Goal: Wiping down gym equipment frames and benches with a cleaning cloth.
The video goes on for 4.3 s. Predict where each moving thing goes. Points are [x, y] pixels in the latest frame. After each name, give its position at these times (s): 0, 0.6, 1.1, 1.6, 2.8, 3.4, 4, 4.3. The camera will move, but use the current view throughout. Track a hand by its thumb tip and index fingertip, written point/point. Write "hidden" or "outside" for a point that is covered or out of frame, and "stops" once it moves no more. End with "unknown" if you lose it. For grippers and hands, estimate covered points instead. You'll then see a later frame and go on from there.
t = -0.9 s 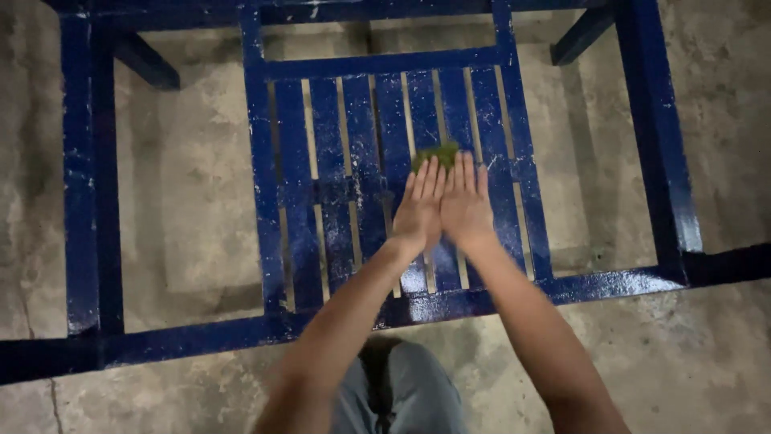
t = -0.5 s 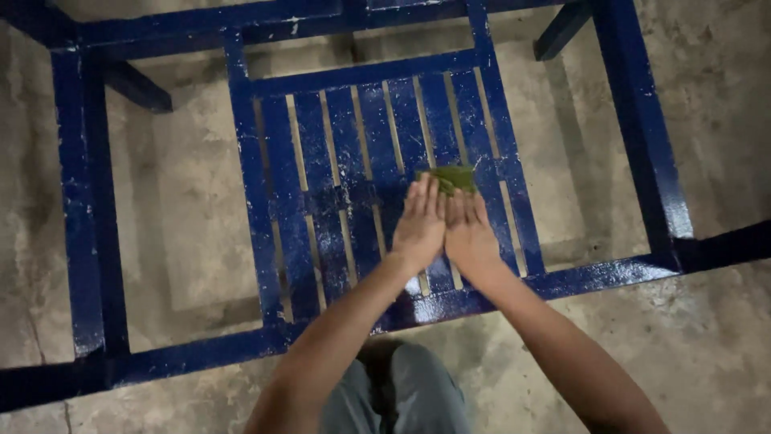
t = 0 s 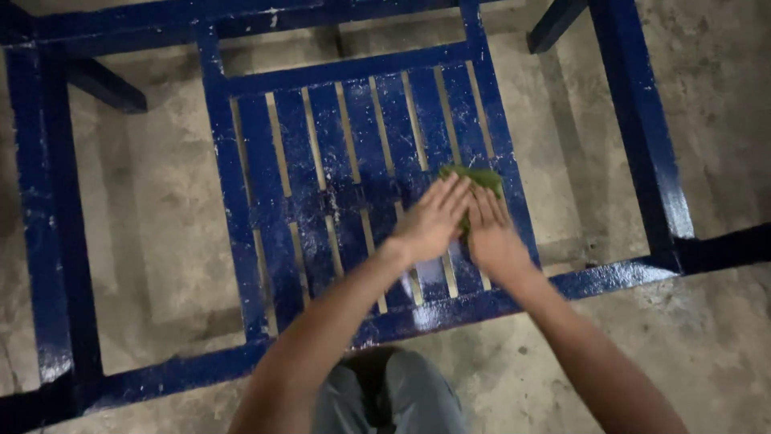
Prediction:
green cleaning cloth: [471, 188] [479, 135] [480, 123] [491, 157] [486, 245] [506, 253] [450, 201] [436, 233]
left hand: [460, 226]/[466, 187] [474, 170]/[477, 139] [477, 165]/[479, 134] [487, 194]/[488, 164] [472, 291]/[478, 261] [497, 294]/[499, 262] [447, 240]/[446, 210] [430, 266]/[431, 237]
right hand: [473, 228]/[471, 194] [489, 171]/[488, 142] [486, 153]/[489, 127] [498, 195]/[499, 166] [493, 294]/[487, 260] [508, 298]/[509, 264] [456, 247]/[451, 213] [434, 282]/[430, 242]

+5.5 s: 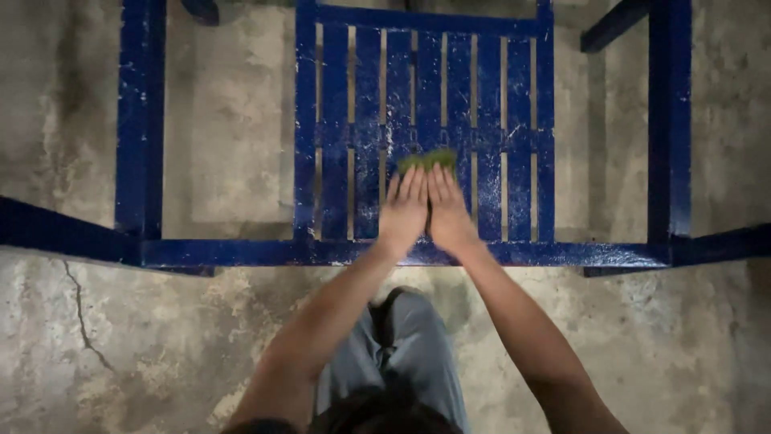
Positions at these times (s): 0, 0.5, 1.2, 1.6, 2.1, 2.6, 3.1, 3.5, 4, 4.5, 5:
green cleaning cloth: [428, 164] [397, 162] [397, 152] [373, 193] [351, 186] [328, 174] [317, 172] [307, 162] [318, 199] [340, 240] [340, 230]
left hand: [418, 203]/[418, 177] [392, 198]/[391, 171] [394, 185]/[395, 159] [375, 227]/[371, 200] [350, 221]/[347, 194] [338, 210]/[331, 180] [324, 208]/[311, 180] [317, 200]/[308, 170] [329, 245]/[314, 208] [348, 280]/[339, 250] [345, 262]/[339, 236]
right hand: [430, 209]/[428, 174] [407, 208]/[402, 171] [398, 203]/[397, 162] [375, 241]/[371, 203] [372, 225]/[357, 193] [342, 221]/[332, 185] [337, 215]/[320, 183] [324, 202]/[308, 171] [335, 234]/[322, 205] [364, 285]/[344, 253] [358, 272]/[341, 238]

